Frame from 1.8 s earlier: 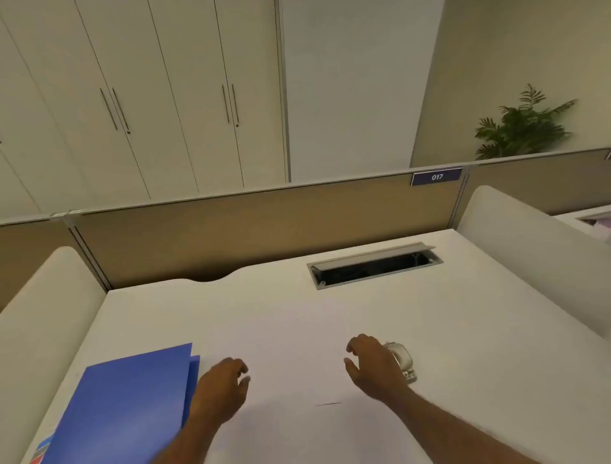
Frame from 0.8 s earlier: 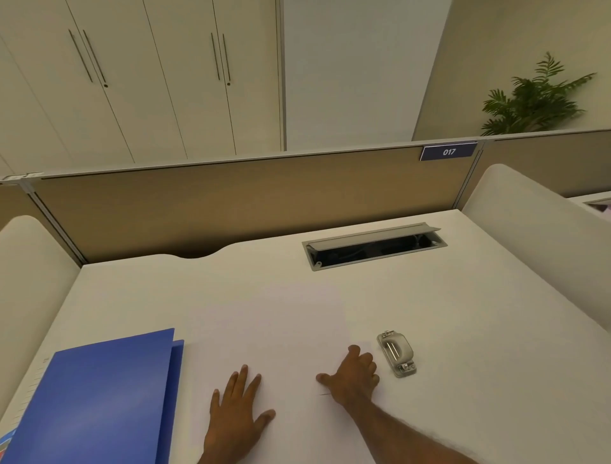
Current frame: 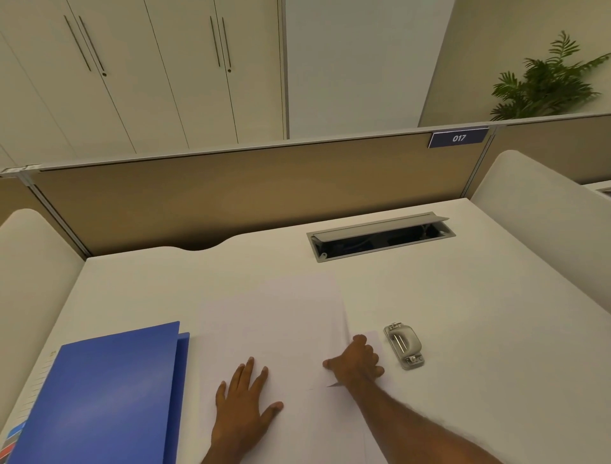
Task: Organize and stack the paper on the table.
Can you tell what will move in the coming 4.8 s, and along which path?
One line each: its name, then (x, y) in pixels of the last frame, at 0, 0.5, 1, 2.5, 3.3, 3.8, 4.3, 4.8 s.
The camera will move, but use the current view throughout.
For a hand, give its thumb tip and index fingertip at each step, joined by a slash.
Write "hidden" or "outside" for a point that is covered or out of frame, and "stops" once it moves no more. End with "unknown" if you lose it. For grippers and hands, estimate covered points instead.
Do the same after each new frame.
stack of white paper: (241, 349) (241, 349) (247, 348) (251, 338) (246, 349) (252, 355) (253, 356) (247, 357)
white paper sheet: (305, 330) (307, 327) (337, 315) hidden hidden hidden hidden hidden
left hand: (279, 400)/(264, 361) (279, 388)/(257, 361) (243, 361)/(200, 362) (221, 351)/(214, 340) (214, 361)/(208, 351) (220, 367)/(213, 356) (220, 365)/(214, 355) (217, 367)/(205, 358)
right hand: (324, 361)/(354, 343) (339, 343)/(346, 337) (365, 347)/(367, 339) (332, 374)/(342, 361) (330, 405)/(371, 385) (326, 401)/(365, 388) (316, 408)/(368, 383) (332, 403)/(373, 395)

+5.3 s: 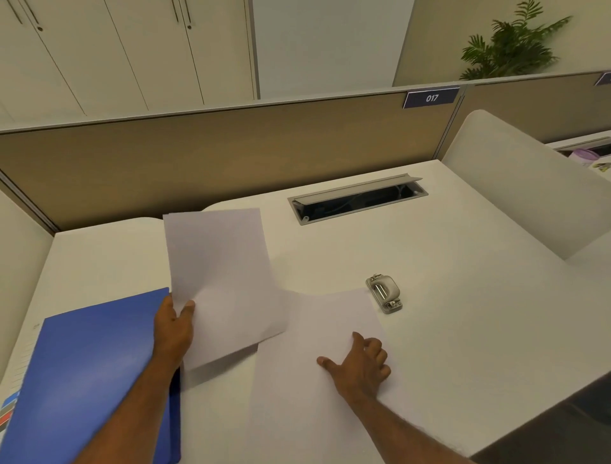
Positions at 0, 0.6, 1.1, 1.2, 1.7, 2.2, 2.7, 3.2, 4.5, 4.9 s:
stack of white paper: (223, 284) (226, 260) (283, 279) (283, 279) (269, 296) (241, 322) (237, 325) (242, 331) (253, 347) (246, 345)
white paper sheet: (307, 368) (307, 368) (307, 368) (307, 368) (307, 368) (314, 385) (309, 381) (351, 314) hidden hidden
white paper sheet: hidden hidden hidden hidden hidden hidden (362, 342) (362, 342) (347, 365) (363, 323)
left hand: (190, 302)/(186, 292) (190, 284)/(184, 268) (248, 303)/(240, 287) (249, 312)/(247, 300) (227, 313)/(223, 300) (201, 341)/(200, 330) (196, 343)/(194, 333) (200, 347)/(196, 336) (213, 365)/(203, 350) (205, 364)/(199, 349)
right hand: (320, 356)/(356, 334) (299, 321)/(327, 299) (321, 279)/(320, 269) (322, 289)/(319, 284) (322, 298)/(325, 306) (309, 382)/(360, 371) (322, 373)/(346, 356) (388, 307)/(386, 303) (356, 365)/(392, 359) (391, 312)/(391, 306)

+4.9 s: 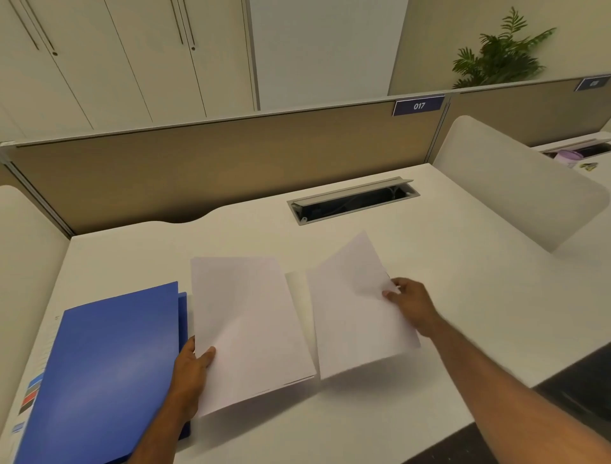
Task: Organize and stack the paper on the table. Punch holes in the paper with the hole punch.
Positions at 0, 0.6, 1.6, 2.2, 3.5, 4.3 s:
stack of white paper: (249, 330) (289, 319) (300, 277) (307, 293) (340, 299) (348, 302)
white paper sheet: (357, 308) (302, 312) hidden hidden hidden hidden
left hand: (212, 346)/(206, 335) (248, 331)/(244, 319) (270, 302)/(261, 286) (274, 309)/(276, 298) (315, 305)/(308, 297) (323, 307)/(314, 299)
right hand: (383, 297)/(382, 291) (337, 307)/(337, 299) (331, 285)/(330, 270) (344, 287)/(342, 279) (384, 276)/(384, 275) (381, 277)/(385, 278)

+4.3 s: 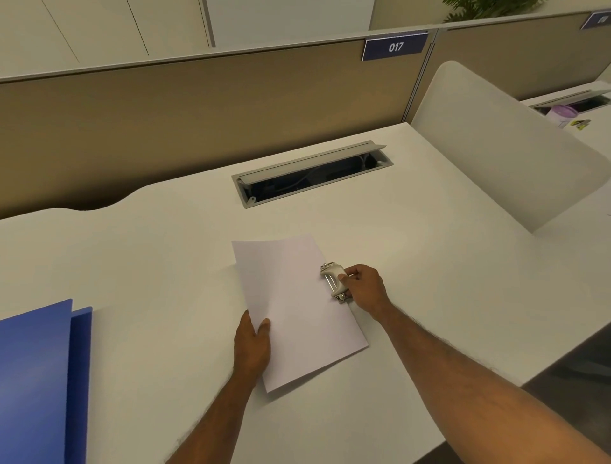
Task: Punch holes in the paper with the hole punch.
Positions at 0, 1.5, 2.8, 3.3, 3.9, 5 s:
stack of white paper: (296, 311) (296, 310) (278, 316) (277, 318) (275, 322) (244, 276)
left hand: (265, 320)/(255, 308) (265, 322)/(257, 309) (243, 327)/(237, 314) (243, 328)/(236, 314) (242, 333)/(232, 320) (199, 290)/(197, 271)
right hand: (338, 277)/(343, 278) (339, 279)/(366, 287) (328, 297)/(341, 283) (338, 290)/(341, 296) (354, 284)/(352, 293) (297, 263)/(296, 263)

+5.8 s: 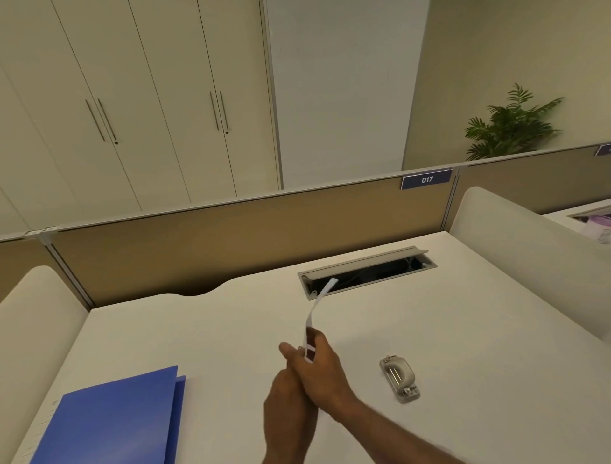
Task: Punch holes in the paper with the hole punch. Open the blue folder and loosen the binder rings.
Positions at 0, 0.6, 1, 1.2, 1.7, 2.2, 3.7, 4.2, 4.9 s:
stack of white paper: (311, 325) (292, 370) (311, 403) (318, 406) (325, 411) (320, 405) stops
blue ring binder folder: (110, 423) (110, 423) (110, 423) (110, 423) (110, 423) (110, 423) (148, 450) (187, 445) outside
left hand: (319, 374)/(308, 352) (238, 363)/(245, 358) (264, 388)/(264, 390) (271, 396)/(268, 391) (275, 414)/(281, 405) (187, 407)/(183, 393) outside outside outside
right hand: (282, 343)/(299, 328) (316, 337)/(310, 331) (336, 369)/(334, 363) (349, 381)/(344, 371) (354, 385)/(355, 370) (338, 379)/(337, 364) (211, 438)/(227, 421) (241, 428)/(250, 413) (231, 420)/(225, 418)

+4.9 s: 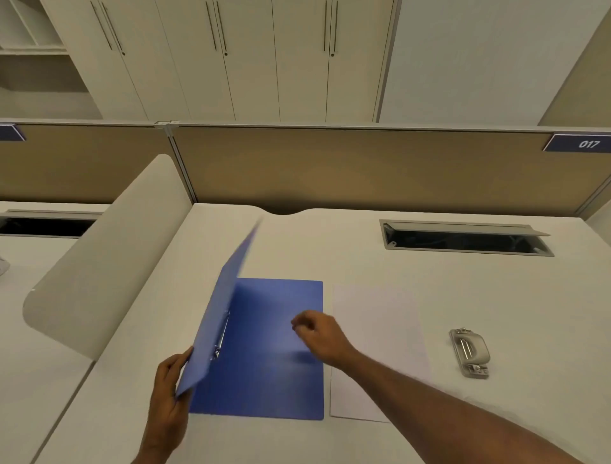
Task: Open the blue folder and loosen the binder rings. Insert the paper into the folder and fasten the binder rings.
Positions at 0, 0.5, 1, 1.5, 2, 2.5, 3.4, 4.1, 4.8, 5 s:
blue ring binder folder: (239, 344) (201, 345) (201, 346) (205, 344) (204, 339) stops
left hand: (193, 374)/(195, 347) (127, 377)/(106, 393) (204, 345)/(213, 351) (212, 340)/(214, 349) (210, 341)/(210, 351) (208, 341)/(211, 350) (234, 312)/(232, 313) (344, 325)/(335, 333) (342, 323)/(344, 330) (341, 316)/(345, 323)
right hand: (300, 326)/(293, 322) (304, 381)/(297, 345) (304, 383)/(297, 348) (259, 362)/(264, 339) (223, 368)/(218, 344) (225, 373)/(217, 345) (343, 311)/(340, 306) (389, 333)/(426, 331) (389, 335)/(424, 330) (390, 321)/(421, 323)

